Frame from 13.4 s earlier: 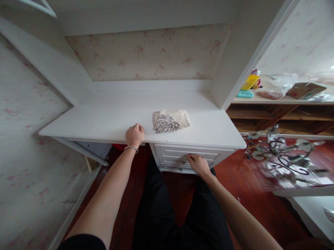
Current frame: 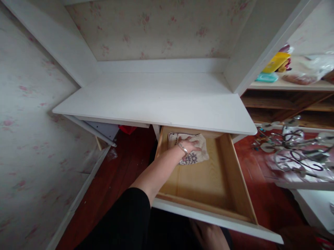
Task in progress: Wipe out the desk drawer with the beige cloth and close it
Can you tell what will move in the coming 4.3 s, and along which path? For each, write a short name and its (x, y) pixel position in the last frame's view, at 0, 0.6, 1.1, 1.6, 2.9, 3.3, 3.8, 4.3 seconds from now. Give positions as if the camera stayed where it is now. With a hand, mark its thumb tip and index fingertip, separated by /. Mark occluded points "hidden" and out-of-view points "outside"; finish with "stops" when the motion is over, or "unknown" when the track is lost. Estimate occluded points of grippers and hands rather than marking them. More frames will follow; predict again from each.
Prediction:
beige patterned cloth: (189, 149) (204, 154) (190, 178) (179, 149) hidden (194, 144) (221, 156) (220, 200)
left hand: (185, 160)/(202, 151) (200, 168)/(218, 159) (187, 188)/(204, 188) (170, 161)/(188, 152) unknown

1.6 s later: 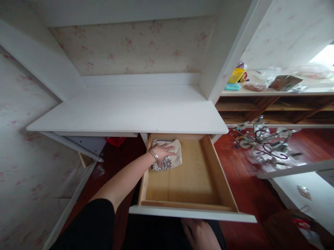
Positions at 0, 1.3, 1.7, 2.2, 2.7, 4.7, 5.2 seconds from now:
beige patterned cloth: (167, 154) hidden (180, 147) (203, 155) (204, 194) (169, 146) (198, 149)

